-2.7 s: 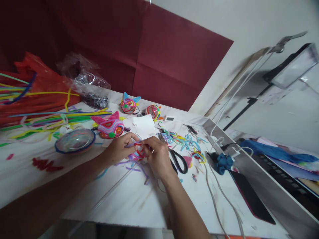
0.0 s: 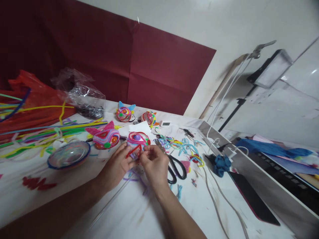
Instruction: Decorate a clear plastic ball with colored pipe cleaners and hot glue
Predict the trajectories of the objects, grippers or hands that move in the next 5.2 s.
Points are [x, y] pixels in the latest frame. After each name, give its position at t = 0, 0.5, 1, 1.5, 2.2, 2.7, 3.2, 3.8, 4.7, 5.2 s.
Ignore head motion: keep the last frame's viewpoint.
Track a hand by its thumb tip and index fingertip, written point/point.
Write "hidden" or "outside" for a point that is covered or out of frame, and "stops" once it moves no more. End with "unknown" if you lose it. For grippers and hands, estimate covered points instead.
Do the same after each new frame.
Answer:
clear plastic ball decorated with pink and purple pipe cleaners: [138, 143] [135, 144] [134, 144] [135, 146] [135, 150] [135, 150] [135, 149] [136, 149] [137, 153] [137, 153]
left hand: [134, 147]/[132, 145] [132, 148]/[131, 146] [137, 154]/[134, 146] [137, 153]/[134, 146] [139, 152]/[135, 149] [139, 152]/[135, 148] [140, 157]/[137, 148] [139, 154]/[134, 149] [141, 155]/[138, 148] [142, 157]/[138, 149]
right hand: [143, 153]/[142, 151] [141, 154]/[139, 151] [140, 154]/[140, 152] [140, 154]/[139, 153] [139, 159]/[138, 149] [140, 160]/[136, 149] [139, 159]/[136, 152] [140, 160]/[137, 152] [145, 151]/[140, 152] [144, 154]/[140, 153]

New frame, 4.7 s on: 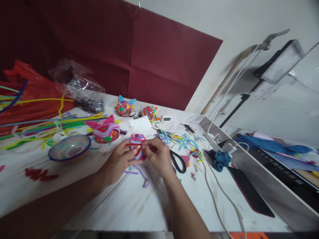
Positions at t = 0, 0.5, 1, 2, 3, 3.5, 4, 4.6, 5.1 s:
left hand: [141, 149]/[138, 143] [142, 151]/[138, 144] [143, 152]/[138, 144] [143, 151]/[137, 143] [143, 152]/[138, 144] [143, 152]/[140, 145] [143, 156]/[143, 144] [140, 151]/[142, 145] [141, 153]/[143, 144]
right hand: [145, 145]/[140, 146] [144, 148]/[140, 147] [147, 145]/[144, 145] [145, 149]/[140, 148] [143, 149]/[144, 149] [144, 146]/[146, 149] stops

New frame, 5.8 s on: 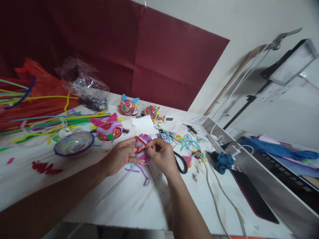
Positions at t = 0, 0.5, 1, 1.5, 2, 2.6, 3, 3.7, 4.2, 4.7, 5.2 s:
red pipe cleaner triangle: [142, 145] [144, 145] [143, 145] [143, 146] [150, 142] [140, 151] [140, 153] [141, 148] [145, 142] stops
right hand: [148, 148]/[147, 148] [151, 149]/[150, 149] [150, 147]/[150, 149] [150, 148]/[150, 149] [156, 143]/[156, 140] [149, 143]/[139, 143] [143, 145]/[137, 146] [146, 144]/[147, 145] [150, 140]/[151, 141] [148, 142]/[147, 140] [149, 143]/[144, 140]

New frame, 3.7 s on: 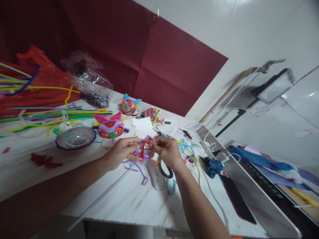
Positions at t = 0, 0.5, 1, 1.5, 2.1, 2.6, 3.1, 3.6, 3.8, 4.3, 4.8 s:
red pipe cleaner triangle: [144, 147] [148, 143] [147, 141] [147, 143] [147, 146] [145, 146] [145, 142] [144, 143] [144, 143] [141, 143] [141, 144]
right hand: [150, 144]/[150, 145] [153, 141]/[153, 142] [151, 142]/[150, 141] [152, 144]/[147, 141] [152, 146]/[146, 142] [150, 148]/[142, 142] [148, 146]/[145, 146] [148, 146]/[146, 146] [148, 145]/[146, 145] [146, 145]/[142, 146] [146, 149]/[140, 145]

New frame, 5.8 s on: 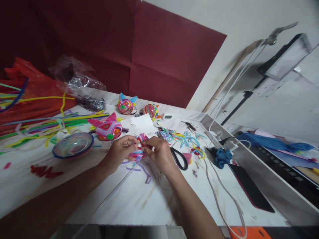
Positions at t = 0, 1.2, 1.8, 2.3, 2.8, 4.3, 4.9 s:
red pipe cleaner triangle: [140, 143] [140, 143] [141, 142] [142, 139] [138, 138] [143, 145] [145, 147]
left hand: [141, 145]/[137, 144] [140, 146]/[137, 144] [142, 146]/[138, 143] [140, 146]/[140, 140] [138, 142]/[133, 133] [137, 146]/[138, 145] [132, 145]/[135, 146]
right hand: [144, 148]/[139, 146] [144, 148]/[139, 147] [145, 147]/[139, 147] [147, 145]/[143, 144] [143, 144]/[137, 136] [141, 154]/[145, 142] [144, 156]/[146, 144]

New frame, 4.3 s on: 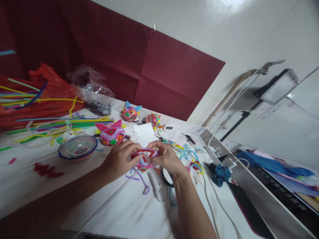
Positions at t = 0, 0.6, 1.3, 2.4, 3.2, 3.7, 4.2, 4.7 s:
clear plastic ball decorated with pink and purple pipe cleaners: [143, 160] [144, 161] [144, 164] [144, 168] [143, 167] [143, 162] [146, 156] [141, 162]
red pipe cleaner triangle: [146, 153] [147, 155] [150, 158] [148, 161] [147, 159] [143, 153] [140, 145] [144, 160]
left hand: [140, 153]/[141, 152] [136, 152]/[138, 153] [138, 155]/[147, 159] [143, 161]/[141, 161] [138, 157]/[140, 157] [135, 148]/[134, 149] [134, 145]/[132, 144] [139, 156]/[136, 155]
right hand: [144, 162]/[148, 151] [146, 164]/[149, 152] [148, 165]/[149, 154] [148, 172]/[147, 159] [147, 171]/[146, 156] [146, 170]/[147, 152] [148, 159]/[147, 147] [146, 161]/[142, 149]

